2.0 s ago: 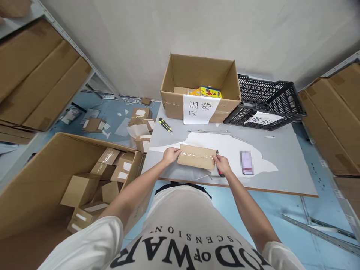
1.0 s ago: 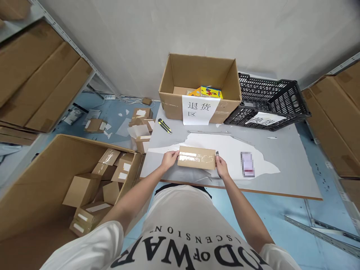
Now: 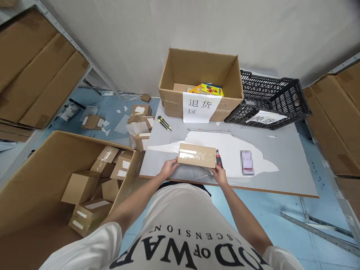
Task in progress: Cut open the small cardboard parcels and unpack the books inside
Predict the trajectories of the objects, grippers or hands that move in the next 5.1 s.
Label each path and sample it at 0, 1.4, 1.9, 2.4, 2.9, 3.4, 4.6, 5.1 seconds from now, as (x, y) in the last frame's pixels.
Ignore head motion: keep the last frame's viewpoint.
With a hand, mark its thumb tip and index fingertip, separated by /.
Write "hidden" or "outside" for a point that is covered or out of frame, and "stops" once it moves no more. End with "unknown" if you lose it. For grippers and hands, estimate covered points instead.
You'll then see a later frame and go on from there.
red and black utility knife: (219, 160) hidden (190, 155) (188, 155) (189, 152) (203, 154) (235, 161) (229, 165)
left hand: (179, 164)/(180, 158) (191, 175)/(194, 162) (190, 175)/(194, 162) (190, 175)/(194, 162) (189, 174)/(193, 162) (189, 175)/(194, 162) (193, 166)/(196, 156) (199, 167)/(196, 146)

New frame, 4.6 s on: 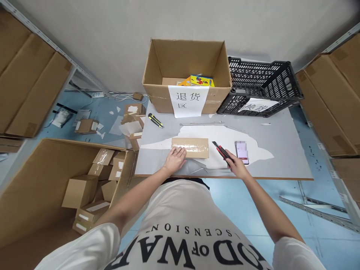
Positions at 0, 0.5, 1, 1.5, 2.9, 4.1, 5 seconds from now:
red and black utility knife: (223, 152) (217, 157) (217, 157) (219, 159) (222, 159) (211, 127) (205, 125)
left hand: (185, 160)/(188, 150) (191, 161)/(187, 141) (192, 160)/(187, 140) (192, 159)/(187, 140) (187, 150)/(184, 136) (167, 149)/(175, 147) (175, 148)/(180, 152)
right hand: (227, 159)/(226, 150) (220, 160)/(220, 152) (219, 161)/(220, 153) (221, 162)/(220, 154) (223, 163)/(221, 159) (212, 126)/(209, 127) (204, 124)/(204, 125)

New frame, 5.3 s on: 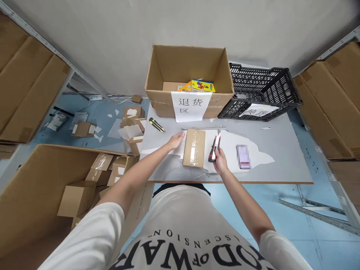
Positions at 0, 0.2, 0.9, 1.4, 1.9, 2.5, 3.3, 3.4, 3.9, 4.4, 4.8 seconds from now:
red and black utility knife: (214, 148) (211, 167) (210, 160) (212, 138) (213, 141) (216, 159) (217, 160) (217, 160) (217, 160) (219, 160) (221, 168)
left hand: (184, 134)/(184, 134) (191, 131)/(190, 126) (184, 133)/(185, 132) (174, 152)/(176, 148) (178, 155)/(171, 145) (192, 160)/(191, 137) stops
right hand: (216, 153)/(214, 152) (213, 168)/(211, 166) (212, 161)/(211, 161) (212, 138)/(211, 139) (214, 142)/(214, 142) (218, 162)/(217, 157) (218, 163)/(217, 159) (218, 163)/(216, 159) (219, 163)/(217, 158) (221, 163)/(218, 159) (223, 170)/(219, 166)

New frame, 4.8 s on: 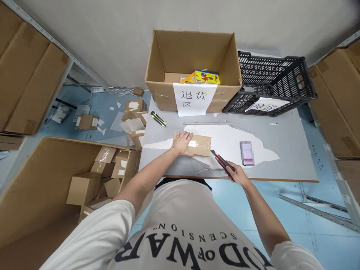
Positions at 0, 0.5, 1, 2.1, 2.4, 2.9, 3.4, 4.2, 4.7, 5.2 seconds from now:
red and black utility knife: (223, 165) (224, 167) (227, 156) (218, 159) (214, 161) stops
left hand: (194, 157)/(194, 134) (194, 157)/(193, 134) (192, 158)/(193, 142) (188, 166)/(191, 150) (188, 167)/(191, 150) (187, 168)/(191, 150) (187, 164)/(190, 150) (175, 154)/(180, 137) (177, 153)/(181, 137) (171, 150)/(180, 138)
right hand: (226, 167)/(221, 162) (226, 168)/(222, 162) (228, 162)/(229, 154) (203, 146)/(204, 134) (196, 145)/(195, 135) (199, 133)/(201, 133) (201, 126)/(204, 125) (198, 155)/(199, 149) (202, 161)/(195, 154) (202, 168)/(195, 157)

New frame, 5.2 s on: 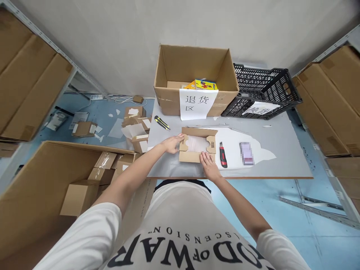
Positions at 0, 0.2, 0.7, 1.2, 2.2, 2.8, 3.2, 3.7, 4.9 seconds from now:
white foam wrapping sheet: (197, 144) (197, 144) (197, 144) (197, 144) (197, 144) (194, 146) hidden hidden (191, 168)
small pink book: hidden hidden hidden hidden hidden hidden (189, 149) hidden (204, 175)
left hand: (177, 150)/(185, 138) (186, 145)/(189, 141) (191, 151)/(189, 151) (193, 155)/(187, 139) (191, 161)/(178, 138) (190, 162)/(178, 139) (190, 162)/(178, 139) (191, 162)/(178, 139) (184, 144)/(187, 134)
right hand: (207, 167)/(199, 156) (209, 157)/(202, 153) (203, 145)/(201, 145) (206, 152)/(212, 139) (210, 150)/(211, 139) (198, 151)/(203, 145) unknown

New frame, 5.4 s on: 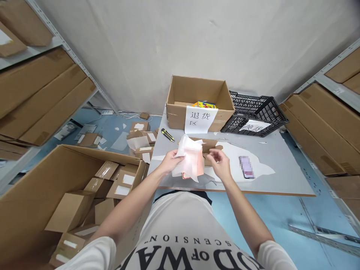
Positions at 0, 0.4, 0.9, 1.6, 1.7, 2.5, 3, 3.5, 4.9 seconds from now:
white foam wrapping sheet: (188, 157) (187, 159) (181, 149) (172, 138) (180, 140) stops
small pink book: (195, 163) (197, 165) (191, 157) (215, 144) (217, 141) (219, 141) (219, 144) (218, 138) (219, 134)
left hand: (187, 156)/(187, 154) (187, 159)/(187, 157) (181, 151)/(181, 152) (168, 139)/(158, 127) (174, 136)/(163, 123) (207, 150)/(206, 145) (206, 152)/(204, 146) (214, 155)/(214, 152) (210, 148)/(211, 146)
right hand: (207, 154)/(208, 148) (201, 165)/(204, 160) (200, 157)/(200, 153) (219, 148)/(219, 146) (220, 147)/(220, 144) (226, 151)/(225, 143) (222, 155)/(219, 151) (211, 160)/(209, 151) (209, 162)/(207, 153)

